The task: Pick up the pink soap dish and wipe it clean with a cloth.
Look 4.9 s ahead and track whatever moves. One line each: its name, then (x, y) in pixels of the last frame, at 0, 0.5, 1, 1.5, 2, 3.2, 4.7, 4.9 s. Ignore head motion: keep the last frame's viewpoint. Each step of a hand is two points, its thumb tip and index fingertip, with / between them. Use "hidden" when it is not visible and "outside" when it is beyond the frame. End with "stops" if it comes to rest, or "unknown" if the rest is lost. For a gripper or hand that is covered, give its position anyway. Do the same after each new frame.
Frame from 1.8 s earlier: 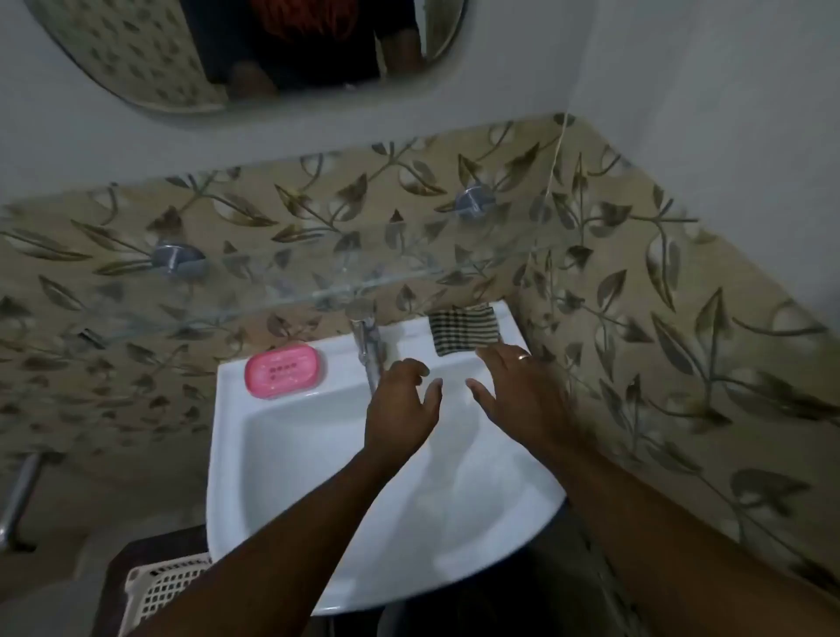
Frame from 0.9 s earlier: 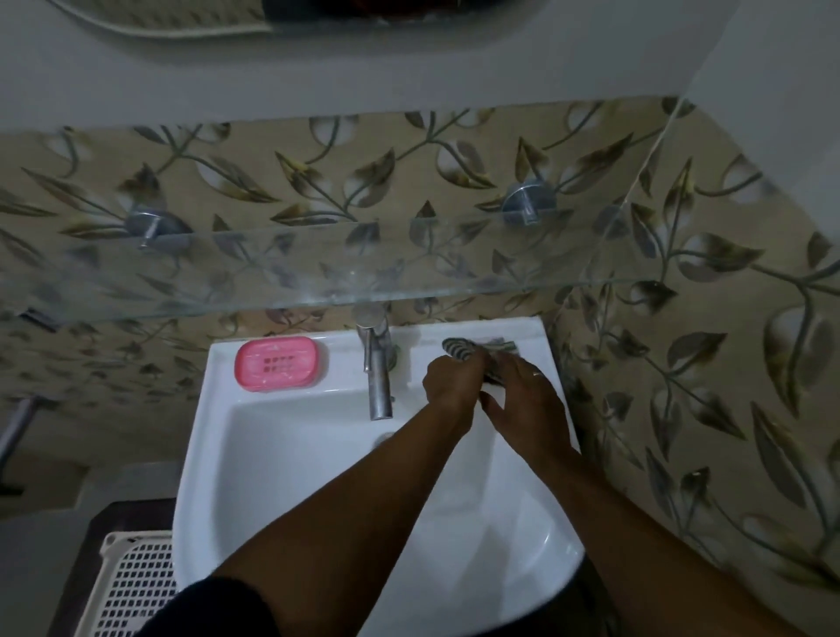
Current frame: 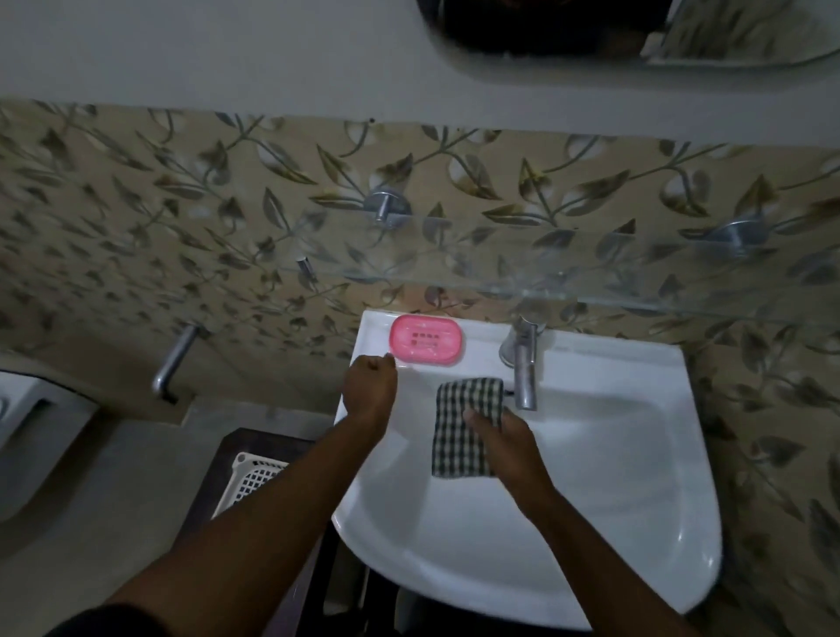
pink soap dish: (425, 339) (425, 339) (419, 332) (444, 369) (445, 395) (480, 465) (470, 485) (469, 478)
green and white checkered cloth: (466, 427) (458, 355) (450, 352) (474, 440) (492, 523) (508, 463) (489, 507) (490, 505)
left hand: (389, 355)/(395, 375) (384, 335)/(394, 347) (383, 337)/(391, 352) (395, 364)/(405, 354) (404, 372)/(462, 368) (457, 416)/(512, 423) (462, 425)/(522, 443) (463, 419)/(521, 440)
right hand: (465, 410)/(464, 412) (462, 341)/(454, 347) (457, 337)/(452, 340) (479, 421)/(473, 421) (489, 492)/(482, 491) (498, 440)/(503, 418) (474, 488)/(476, 474) (475, 484)/(479, 471)

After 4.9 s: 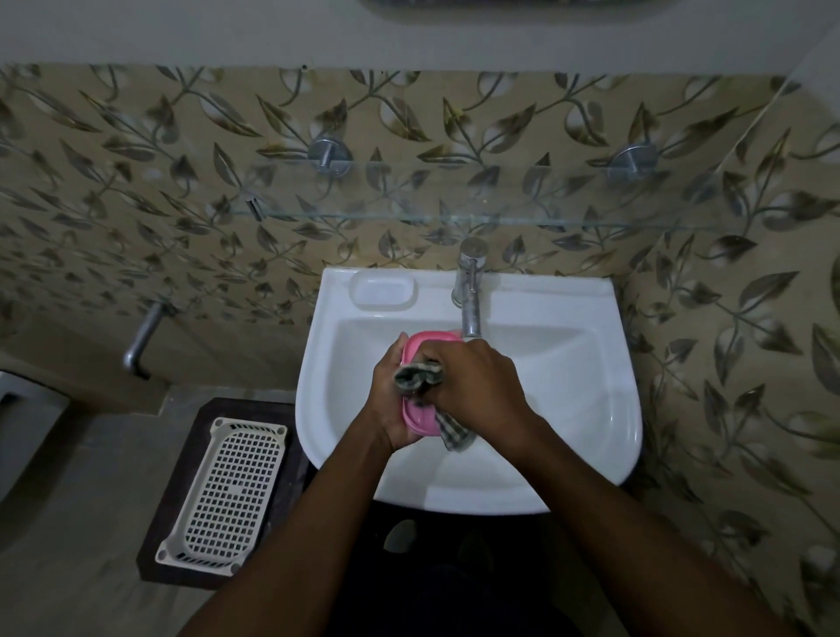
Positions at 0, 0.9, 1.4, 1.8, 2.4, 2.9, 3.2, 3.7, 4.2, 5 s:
pink soap dish: (421, 393) (427, 359) (434, 355) (440, 358) (433, 359) (445, 380) (436, 378) (447, 388) (434, 379) (427, 368)
green and white checkered cloth: (427, 389) (421, 414) (455, 383) (476, 379) (464, 400) (461, 369) (468, 397) (461, 363) (460, 396) (458, 404)
left hand: (410, 338)/(462, 351) (402, 324)/(455, 344) (400, 313)/(450, 328) (404, 319)/(447, 330) (399, 326)/(441, 339) (417, 336)/(463, 351) (405, 332)/(450, 349) (423, 340)/(478, 350) (404, 334)/(454, 357) (393, 323)/(446, 333)
right hand: (417, 379)/(420, 368) (421, 404)/(411, 390) (450, 374)/(466, 363) (460, 364)/(485, 370) (446, 395)/(465, 385) (459, 358)/(473, 352) (458, 385)/(479, 391) (455, 347)/(468, 346) (460, 383)/(473, 385) (441, 398)/(454, 384)

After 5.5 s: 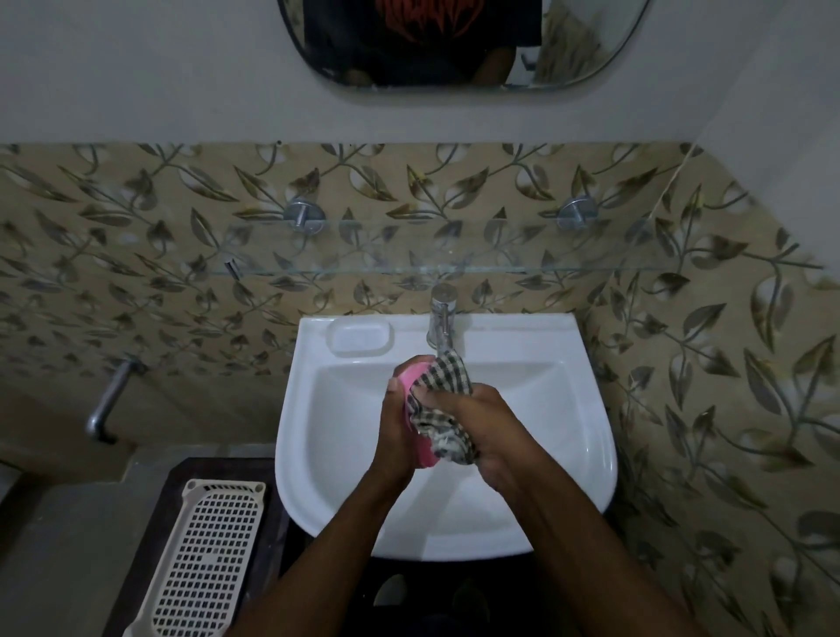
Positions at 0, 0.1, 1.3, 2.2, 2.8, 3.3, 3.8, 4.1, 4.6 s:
pink soap dish: (415, 412) (420, 409) (420, 414) (415, 408) (405, 396) (398, 387) (419, 386) (409, 387) (425, 394)
green and white checkered cloth: (442, 407) (453, 408) (428, 375) (434, 382) (412, 407) (438, 398) (465, 330) (448, 342) (464, 341)
left hand: (419, 365)/(436, 367) (425, 366)/(430, 360) (433, 361)/(465, 376) (416, 360)/(457, 374) unknown
right hand: (416, 393)/(420, 395) (428, 379)/(413, 386) (408, 352)/(407, 339) (421, 368)/(418, 352) (419, 404)/(396, 379) (415, 388)/(431, 364) (425, 336)/(436, 330) (420, 339)/(434, 329) (439, 334)/(454, 333)

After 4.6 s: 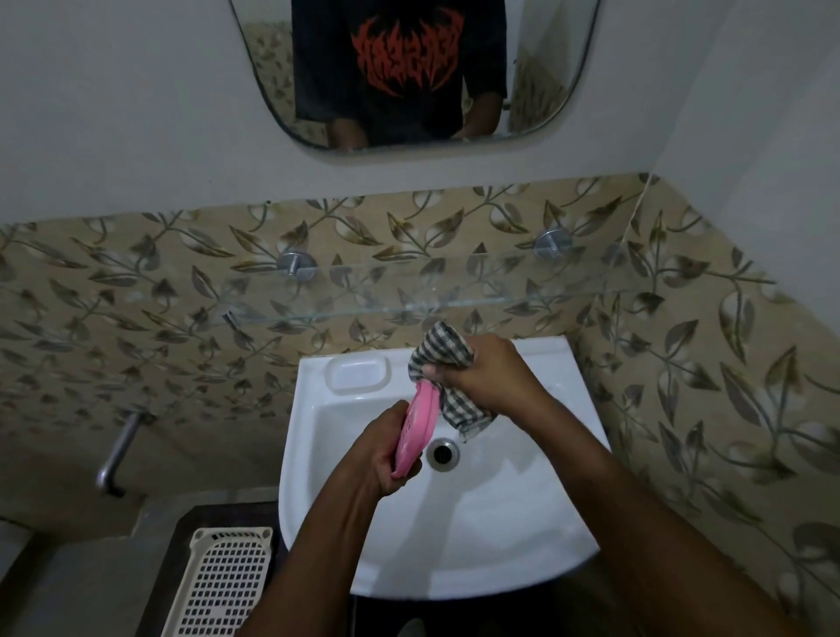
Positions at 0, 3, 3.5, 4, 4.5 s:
pink soap dish: (416, 428) hidden (411, 402) (409, 380) (405, 389)
green and white checkered cloth: (449, 374) (435, 437) (454, 373) (422, 431) (452, 397)
right hand: (423, 370)/(439, 367) (421, 429)/(422, 408) (422, 362)/(435, 357) (407, 421)/(408, 397) (433, 379)/(450, 368)

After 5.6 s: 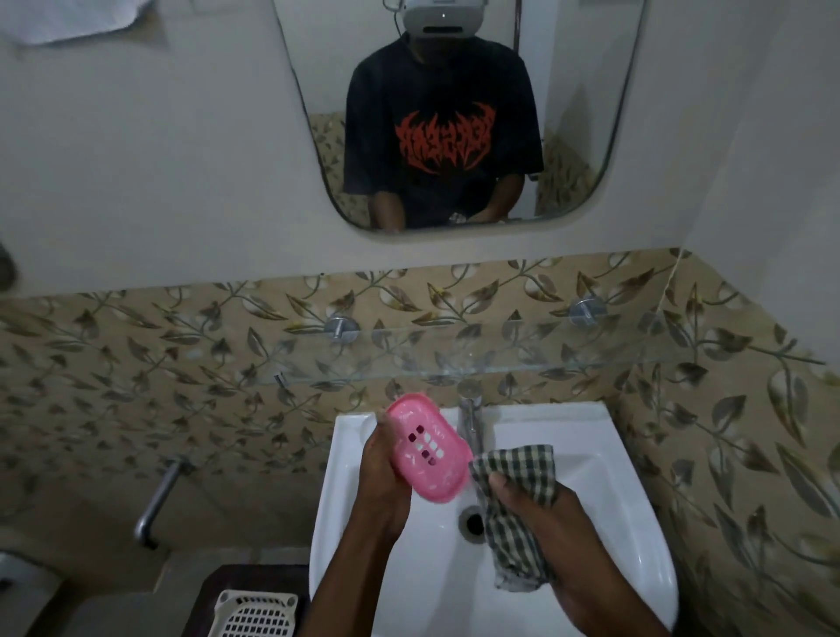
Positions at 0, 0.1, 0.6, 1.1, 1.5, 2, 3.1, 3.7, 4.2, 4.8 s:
pink soap dish: (428, 447) (423, 455) (452, 479) (458, 491) (459, 494) (447, 503) (435, 471) (424, 470) stops
green and white checkered cloth: (517, 510) (523, 505) (470, 452) (476, 466) (473, 466) (446, 472) (436, 527) (438, 540) (450, 543) (469, 531)
left hand: (395, 411)/(421, 406) (379, 413)/(434, 414) (388, 416)/(473, 423) (405, 425)/(477, 438) (412, 429)/(480, 443) (420, 431)/(470, 444) (405, 429)/(451, 447) (388, 413)/(437, 433) (375, 414)/(436, 430) (374, 414)/(429, 425)
right hand: (486, 484)/(481, 476) (486, 479)/(493, 470) (451, 426)/(467, 427) (456, 445)/(475, 441) (456, 446)/(475, 439) (430, 452)/(442, 445) (443, 537)/(434, 512) (434, 535)/(423, 508) (424, 534)/(445, 508) (444, 518)/(463, 504)

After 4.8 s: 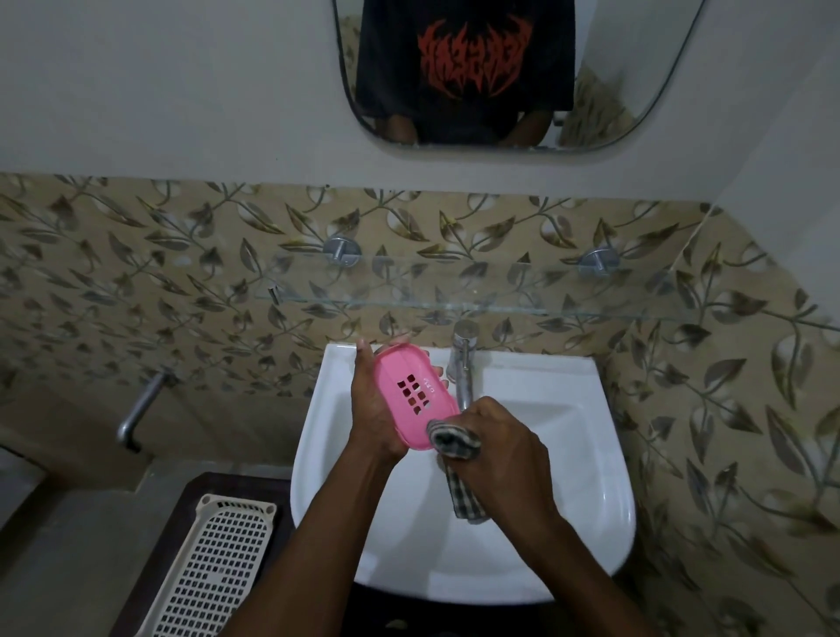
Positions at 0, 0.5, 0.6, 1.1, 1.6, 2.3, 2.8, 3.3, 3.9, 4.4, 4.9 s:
pink soap dish: (415, 394) (427, 403) (426, 406) (439, 411) (457, 427) (459, 425) (427, 393) (436, 399) (464, 375) (452, 397) (461, 406)
green and white checkered cloth: (457, 457) (457, 431) (461, 450) (468, 442) (464, 388) (477, 402) (455, 466) (494, 442) (498, 449) (478, 473) (523, 455)
left hand: (372, 338)/(424, 357) (395, 340)/(445, 364) (394, 339)/(445, 365) (412, 340)/(454, 365) (434, 350)/(473, 374) (430, 346)/(469, 370) (387, 337)/(427, 360) (391, 337)/(442, 354) (404, 350)/(444, 364) (401, 347)/(477, 365) (403, 352)/(478, 370)
right hand: (434, 443)/(454, 432) (453, 438)/(456, 412) (457, 451)/(456, 427) (458, 437)/(466, 420) (459, 391)/(471, 374) (465, 400)/(482, 381) (435, 451)/(446, 430) (483, 417)/(499, 414) (471, 435)/(489, 419) (453, 455)/(468, 430) (515, 411)/(517, 418)

